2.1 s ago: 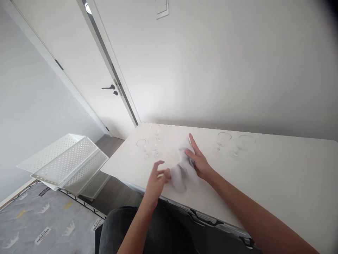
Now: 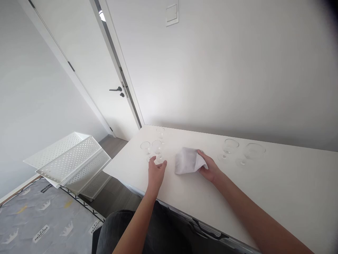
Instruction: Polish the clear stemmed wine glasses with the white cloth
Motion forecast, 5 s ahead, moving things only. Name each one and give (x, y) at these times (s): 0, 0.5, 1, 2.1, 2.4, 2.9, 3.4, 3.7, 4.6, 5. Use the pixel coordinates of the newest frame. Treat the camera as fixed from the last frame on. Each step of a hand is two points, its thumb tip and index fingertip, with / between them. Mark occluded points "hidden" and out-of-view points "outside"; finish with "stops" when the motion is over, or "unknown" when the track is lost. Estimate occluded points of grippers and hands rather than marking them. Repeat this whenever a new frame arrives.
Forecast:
white cloth: (189, 162) (195, 153) (199, 150) (195, 153) (194, 149) (193, 150) (200, 152) (199, 152) (201, 151) (197, 152)
clear stemmed wine glass: (158, 149) (171, 145) (190, 149) (191, 153) (190, 151) (188, 152) (182, 140) (190, 148) (195, 151) (197, 150)
left hand: (166, 160)/(157, 157) (176, 149)/(172, 147) (189, 154)/(187, 147) (191, 159)/(188, 151) (191, 158)/(188, 150) (192, 159)/(188, 151) (183, 146)/(180, 141) (188, 151)/(187, 158) (193, 160)/(189, 165) (194, 159)/(194, 168)
right hand: (197, 150)/(197, 153) (202, 146)/(200, 146) (195, 152)/(200, 138) (197, 149)/(193, 147) (196, 149)/(193, 145) (195, 150)/(192, 147) (204, 146)/(204, 145) (208, 144)/(200, 148) (196, 151)/(198, 146) (189, 156)/(194, 151)

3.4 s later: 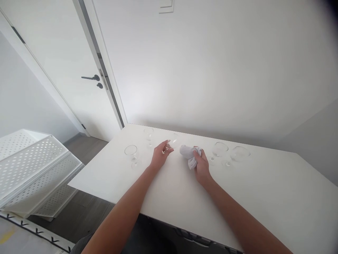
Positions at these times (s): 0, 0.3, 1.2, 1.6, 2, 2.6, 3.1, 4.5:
white cloth: (191, 155) (191, 156) (193, 155) (189, 156) (182, 162) (177, 175) (188, 150) (182, 157)
clear stemmed wine glass: (172, 143) (182, 152) (187, 156) (189, 155) (185, 158) (177, 155) (172, 147) (175, 149)
left hand: (173, 149)/(170, 143) (180, 155)/(178, 163) (184, 165)/(180, 170) (187, 164)/(186, 173) (179, 155)/(180, 147) (179, 154)/(182, 148) (171, 144)/(170, 139) (170, 148)/(172, 138)
right hand: (196, 149)/(195, 148) (200, 148)/(192, 152) (189, 155)/(190, 150) (182, 161)/(185, 155) (180, 159)/(179, 154) (174, 164)/(172, 160) (188, 154)/(188, 150) (190, 151)/(182, 150)

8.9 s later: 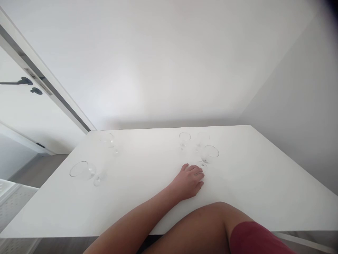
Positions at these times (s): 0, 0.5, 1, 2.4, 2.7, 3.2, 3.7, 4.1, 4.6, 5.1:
white cloth: hidden hidden hidden (151, 151) (147, 156) (138, 167) (138, 161) (139, 162) (146, 160) (139, 158)
clear stemmed wine glass: (84, 172) (84, 172) (88, 174) (140, 156) (138, 156) (140, 164) (139, 161) (140, 162) (142, 161) (134, 155)
left hand: (202, 184)/(205, 182) (155, 182)/(163, 187) (101, 177)/(90, 175) (136, 165)/(132, 158) (135, 165)/(131, 158) (136, 169)/(136, 161) (136, 167)/(132, 167) (136, 168)/(133, 168) (133, 167)/(133, 167) (131, 164)/(132, 171)

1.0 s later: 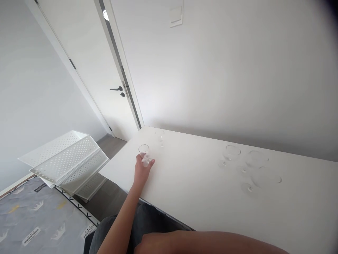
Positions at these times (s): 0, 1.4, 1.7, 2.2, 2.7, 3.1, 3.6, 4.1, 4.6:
white cloth: hidden (194, 152) (190, 155) (182, 161) (182, 156) (183, 158) (189, 157) (183, 154) (193, 170)
clear stemmed wine glass: (145, 154) (179, 154) (179, 153) (179, 160) (179, 158) (180, 159) (182, 158) (177, 151) (182, 158)
left hand: (152, 159)/(145, 155) (176, 160)/(174, 153) (175, 160)/(173, 153) (177, 163)/(177, 157) (177, 161)/(173, 160) (178, 162)/(173, 162) (176, 160)/(174, 160) (175, 157)/(173, 163) (179, 166)/(176, 167)

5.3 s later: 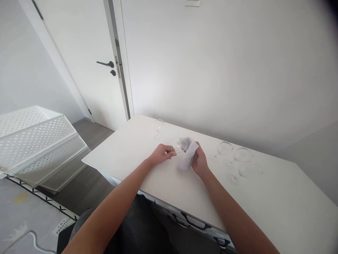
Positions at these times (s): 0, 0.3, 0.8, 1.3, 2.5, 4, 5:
white cloth: (187, 154) (183, 156) (184, 151) (186, 160) (179, 159) (172, 166) (182, 153)
clear stemmed wine glass: (182, 146) (183, 151) (183, 148) (181, 150) (180, 153) (184, 155) (181, 148)
left hand: (176, 154)/(172, 158) (179, 158)/(174, 165) (179, 156)/(171, 161) (179, 157)/(174, 165) (177, 167)/(171, 166) (178, 162)/(175, 165) (176, 161)/(176, 162)
right hand: (194, 145)/(191, 149) (187, 154)/(182, 144) (185, 154)/(189, 140) (189, 155)/(181, 146) (185, 151)/(180, 150) (173, 166)/(173, 161) (175, 155)/(175, 148)

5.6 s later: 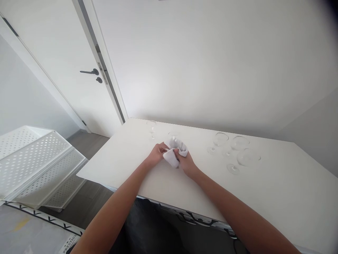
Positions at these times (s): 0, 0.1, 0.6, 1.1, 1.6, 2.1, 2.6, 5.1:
white cloth: (175, 153) (178, 151) (183, 147) (175, 157) (173, 158) (179, 150) (179, 150) (159, 237)
clear stemmed wine glass: (174, 140) (179, 138) (163, 143) (165, 145) (166, 148) (160, 145) (163, 147) (224, 153)
left hand: (173, 154)/(169, 153) (169, 147)/(167, 145) (162, 141)/(165, 137) (163, 145)/(170, 140) (164, 151)/(170, 141) (166, 154)/(162, 139) (164, 154)/(166, 140) (144, 131)/(148, 131)
right hand: (174, 148)/(172, 148) (177, 145)/(172, 146) (184, 144)/(181, 145) (181, 143)/(167, 156) (169, 156)/(169, 163) (184, 140)/(177, 143) (180, 143)/(177, 152) outside/(165, 245)

